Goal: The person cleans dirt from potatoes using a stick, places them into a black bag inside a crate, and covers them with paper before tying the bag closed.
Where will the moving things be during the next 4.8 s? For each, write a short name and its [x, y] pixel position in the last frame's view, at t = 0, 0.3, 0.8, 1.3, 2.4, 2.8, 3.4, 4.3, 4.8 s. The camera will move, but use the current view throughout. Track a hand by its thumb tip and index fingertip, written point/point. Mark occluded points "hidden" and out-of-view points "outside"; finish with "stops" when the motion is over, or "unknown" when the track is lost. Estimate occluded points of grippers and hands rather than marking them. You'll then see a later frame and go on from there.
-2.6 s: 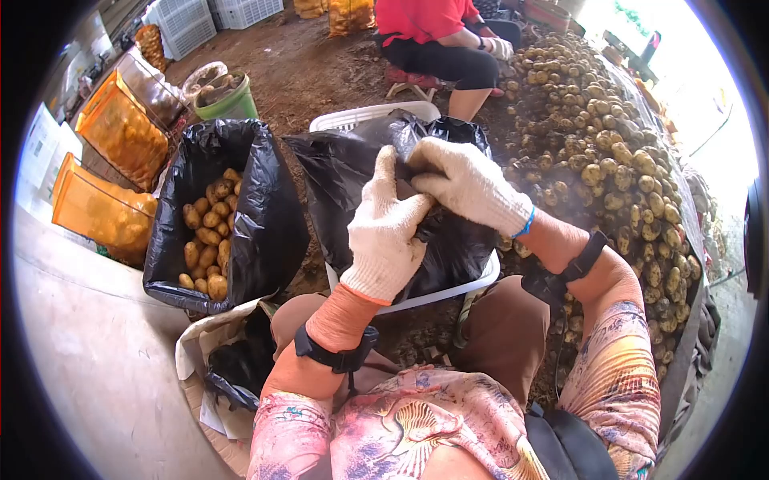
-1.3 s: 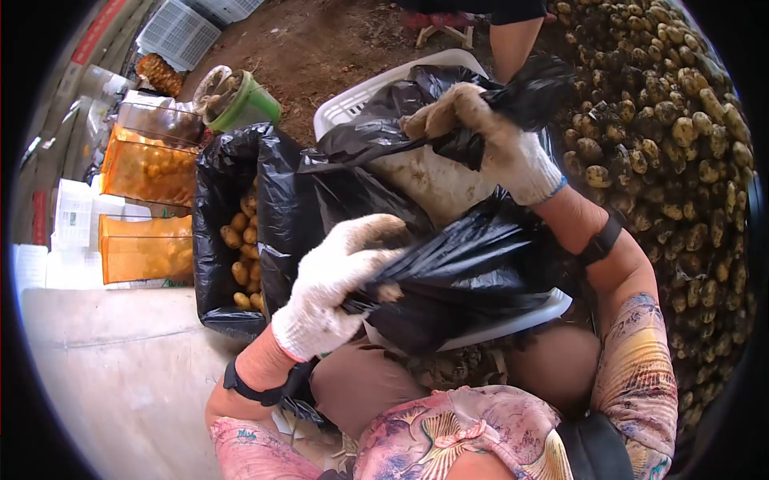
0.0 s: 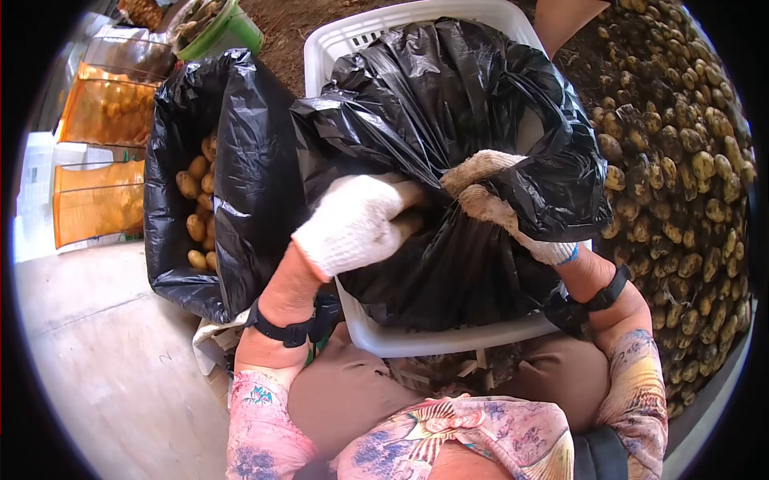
black plastic bag: [447, 180] [437, 179] [431, 182] [436, 181] [464, 180] [469, 181] [451, 167] [456, 173] [470, 166]
left hand: [416, 214]/[420, 203] [387, 201]/[386, 196] [375, 212]/[375, 196] [304, 220]/[303, 202] [430, 184]/[432, 153] [436, 191]/[442, 166] [460, 232]/[512, 185] [457, 195]/[451, 148] [457, 179]/[458, 176]
right hand: [464, 195]/[447, 182] [458, 194]/[447, 177] [469, 195]/[461, 179] [480, 194]/[473, 178] [487, 188]/[474, 138] [520, 118]/[504, 104] [462, 146]/[470, 141] [463, 130]/[466, 127] [502, 149]/[492, 92]

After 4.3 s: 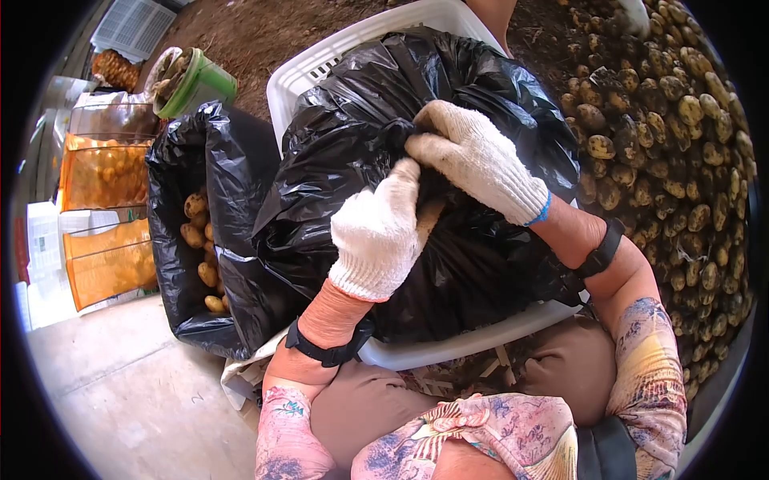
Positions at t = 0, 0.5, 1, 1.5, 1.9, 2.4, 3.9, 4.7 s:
black plastic bag: [421, 186] [430, 178] [425, 179] [418, 183] [412, 190] [421, 187] [408, 169] [412, 195]
left hand: [428, 207]/[409, 164] [419, 193]/[424, 188] [388, 183]/[413, 170] [391, 197]/[390, 181] [376, 213]/[374, 191] [349, 244]/[340, 222] [432, 226]/[421, 210] [326, 176]/[332, 183]
right hand: [416, 144]/[423, 138] [460, 153]/[430, 100] [440, 210]/[443, 157] [468, 159]/[449, 127] [466, 175]/[464, 154] [503, 190]/[490, 169] [434, 254]/[423, 238] [425, 209]/[408, 196]

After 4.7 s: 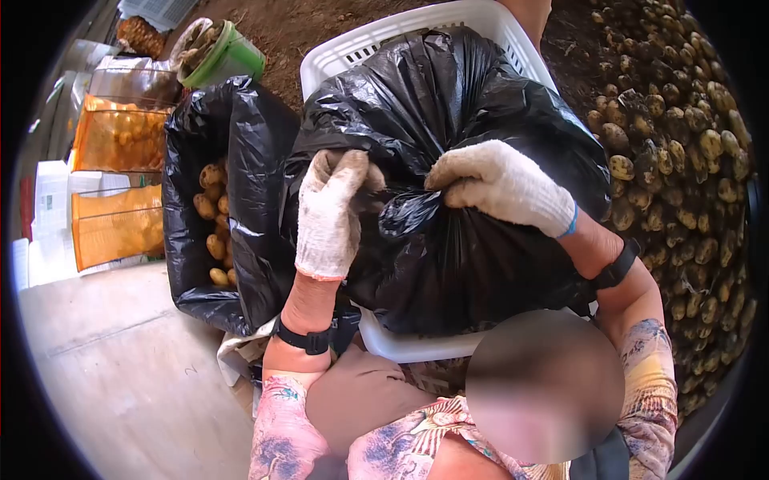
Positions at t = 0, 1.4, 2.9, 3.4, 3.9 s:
black plastic bag: [442, 182] [445, 174] [443, 172] [441, 176] [419, 184]
left hand: [360, 152]/[364, 160] [448, 195]/[436, 161] [424, 187]/[417, 168] [400, 213]/[394, 207] [304, 223]/[270, 190]
right hand: [453, 198]/[437, 183] [453, 177]/[449, 155] [467, 163]/[446, 137] [492, 140]/[489, 129] [482, 145]/[468, 93]

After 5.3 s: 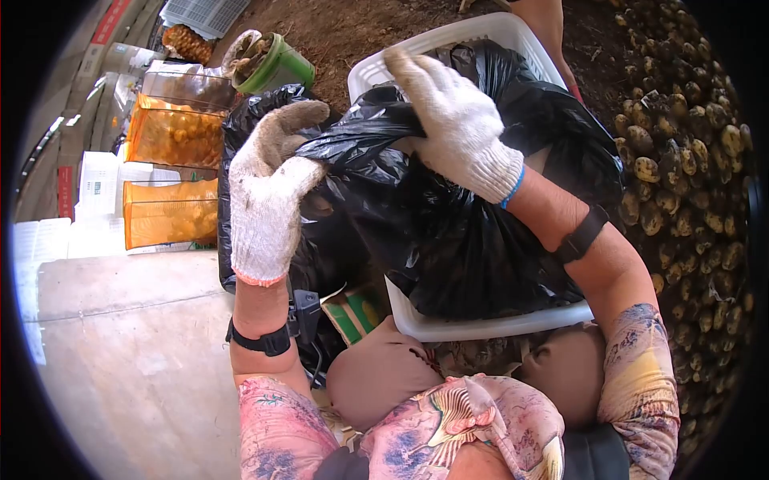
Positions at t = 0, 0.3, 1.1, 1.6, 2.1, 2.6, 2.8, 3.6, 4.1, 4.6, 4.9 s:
black plastic bag: [463, 192] [478, 198] [511, 180] [497, 180] [495, 182] [447, 162] [467, 167] [501, 175] [491, 161] [466, 169] [458, 176]
left hand: [312, 157]/[315, 109] [278, 129]/[273, 78] [416, 123]/[452, 125] [483, 158]/[500, 144] [492, 139]/[506, 145] [498, 144]/[487, 114] [454, 137]/[458, 126] [472, 116]/[477, 172] [447, 112]/[454, 100] [478, 174]/[460, 120] [442, 167]/[444, 140]
right hand: [409, 130]/[383, 64] [362, 122]/[342, 35] [600, 152]/[616, 100] [629, 110]/[621, 77] [567, 156]/[556, 135] [459, 132]/[436, 91] [495, 201]/[480, 62] [453, 140]/[447, 145] [436, 188]/[439, 170] [451, 183]/[445, 163] [458, 152]/[456, 129]

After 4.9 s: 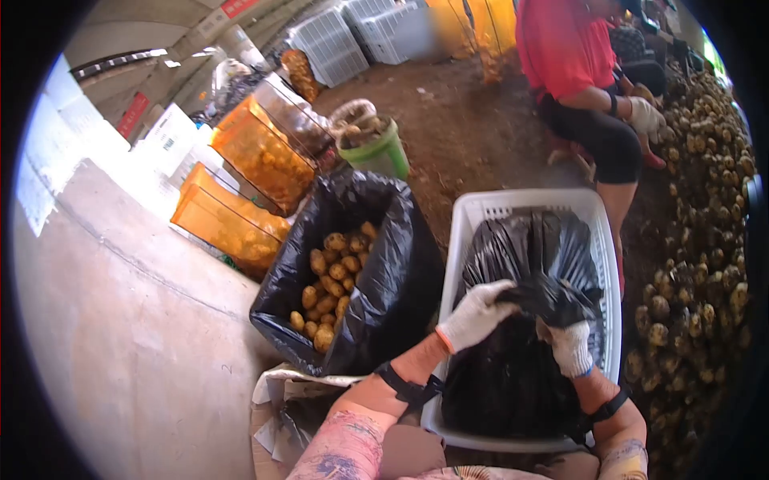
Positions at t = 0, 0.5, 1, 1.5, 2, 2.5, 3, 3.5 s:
black plastic bag: [526, 322] [544, 326] [542, 334] [526, 322] [544, 333] [540, 332] [541, 331] [542, 325]
left hand: [515, 311]/[524, 291] [534, 297]/[532, 287] [515, 279]/[517, 286] [522, 322]/[550, 284] [541, 321]/[541, 266] [519, 323]/[528, 308] [520, 316]/[542, 297] [542, 312]/[534, 285]
right hand: [535, 305]/[537, 286] [530, 294]/[531, 293] [546, 299]/[541, 311] [533, 326]/[535, 315] [540, 298]/[541, 289] [534, 335]/[540, 278] [545, 329]/[536, 311] [538, 321]/[545, 291]

